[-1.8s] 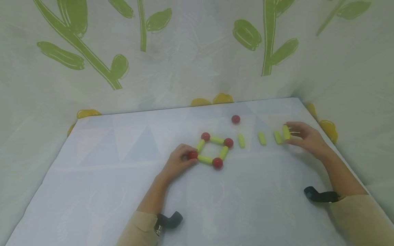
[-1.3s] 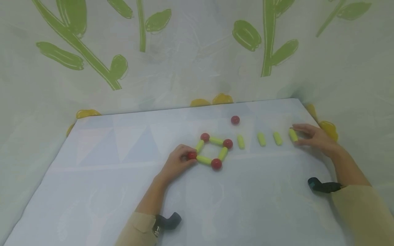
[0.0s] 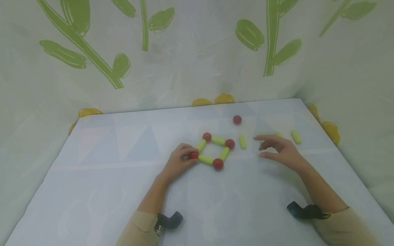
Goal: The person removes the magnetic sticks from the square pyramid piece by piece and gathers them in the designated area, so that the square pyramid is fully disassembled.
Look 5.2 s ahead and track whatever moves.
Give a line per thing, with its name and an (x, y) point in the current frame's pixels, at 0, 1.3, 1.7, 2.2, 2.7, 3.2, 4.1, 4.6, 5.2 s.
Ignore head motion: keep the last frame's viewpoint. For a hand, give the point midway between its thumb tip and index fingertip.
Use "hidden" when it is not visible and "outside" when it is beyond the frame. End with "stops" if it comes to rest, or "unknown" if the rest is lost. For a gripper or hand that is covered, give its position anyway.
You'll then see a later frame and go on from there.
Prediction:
red magnetic ball: (218, 164) (222, 164) (225, 154) (249, 130) (257, 116) stops
right hand: (257, 146) (216, 166) (221, 155) (247, 129) (257, 114) (255, 115) (257, 114) (244, 131) (224, 156)

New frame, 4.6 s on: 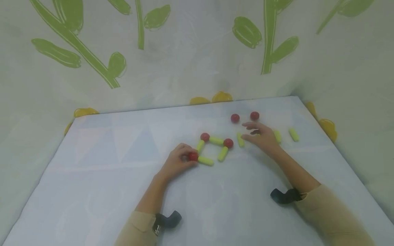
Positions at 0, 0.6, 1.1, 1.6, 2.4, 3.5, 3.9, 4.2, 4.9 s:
yellow-green magnetic stick: (223, 154) (224, 154) (223, 156) (235, 166) (245, 162) stops
yellow-green magnetic stick: (206, 161) (208, 163) (208, 163) (208, 164) (209, 165) (208, 167) (209, 168) (213, 168) (214, 175)
red magnetic ball: (193, 156) (195, 160) (195, 161) (195, 161) (196, 165) stops
left hand: (196, 159) (197, 162) (196, 162) (196, 163) (197, 167) stops
right hand: (242, 130) (222, 155) (220, 159) (232, 167) (243, 163) (206, 170) (207, 170) (208, 169) (210, 176)

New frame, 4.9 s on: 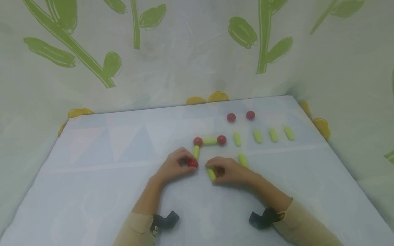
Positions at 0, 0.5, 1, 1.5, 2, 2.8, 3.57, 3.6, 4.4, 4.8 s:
yellow-green magnetic stick: (211, 174) (225, 166) (254, 158) (262, 158) stops
red magnetic ball: (222, 140) (222, 140) (222, 140) (221, 143) (220, 142) (220, 141) (215, 143) (214, 143) (214, 147) (215, 147)
red magnetic ball: (193, 164) (192, 164) (193, 165) (193, 170) (196, 171) (201, 174) (208, 181) (209, 181) stops
yellow-green magnetic stick: (196, 152) (196, 152) (196, 152) (196, 158) (197, 159) (200, 161) (201, 169) stops
yellow-green magnetic stick: (210, 141) (210, 141) (210, 141) (209, 145) (209, 145) (210, 145) (206, 150) (205, 150) (204, 154) (204, 154)
red magnetic ball: (198, 141) (198, 141) (198, 141) (197, 147) (197, 147) (199, 150) (196, 158) (196, 158) (194, 161) (194, 161)
right hand: (207, 175) (221, 168) (250, 158) (259, 159) (260, 160) (262, 158) (226, 146) (224, 145) (209, 149) (210, 148)

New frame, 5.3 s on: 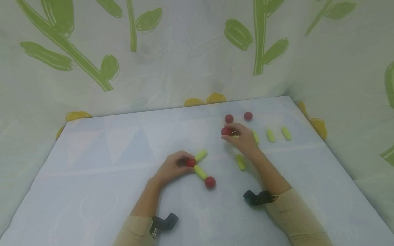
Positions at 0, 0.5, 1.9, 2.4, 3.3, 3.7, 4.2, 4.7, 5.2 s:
red magnetic ball: (226, 132) (251, 122) (265, 114) stops
red magnetic ball: (210, 182) (210, 182) (210, 182) (210, 181) (208, 181) (210, 182) (211, 176) (210, 145) (220, 127)
right hand: (223, 131) (249, 121) (264, 112) (261, 121) (206, 184) (205, 186) (206, 180) (206, 146) (217, 126)

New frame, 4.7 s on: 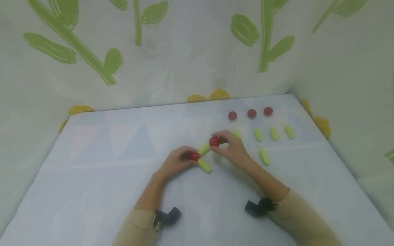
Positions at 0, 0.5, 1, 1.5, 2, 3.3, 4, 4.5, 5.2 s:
red magnetic ball: (214, 141) (224, 124) (255, 111) (284, 103) (286, 106) (286, 110) stops
yellow-green magnetic stick: (204, 166) (205, 166) (205, 166) (205, 166) (204, 167) (204, 167) (205, 171) (205, 174) (205, 176)
yellow-green magnetic stick: (204, 150) (204, 150) (205, 150) (205, 150) (204, 151) (205, 151) (208, 154) stops
right hand: (209, 143) (220, 123) (253, 110) (281, 101) (284, 104) (289, 109) (247, 137) (208, 174) (203, 181)

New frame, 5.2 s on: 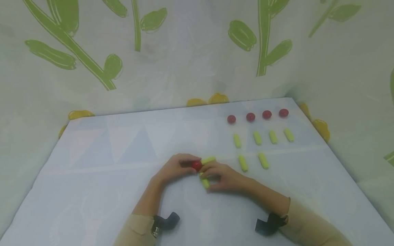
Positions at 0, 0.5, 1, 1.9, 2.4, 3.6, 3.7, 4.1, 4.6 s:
yellow-green magnetic stick: (204, 180) (216, 183) (241, 170) (282, 158) stops
yellow-green magnetic stick: (208, 161) (208, 160) (208, 160) (208, 160) (208, 160) (211, 171) (212, 172) (209, 177) (211, 181)
right hand: (202, 185) (213, 185) (239, 171) (281, 158) (282, 156) (208, 176) (208, 177) (205, 180) (209, 186)

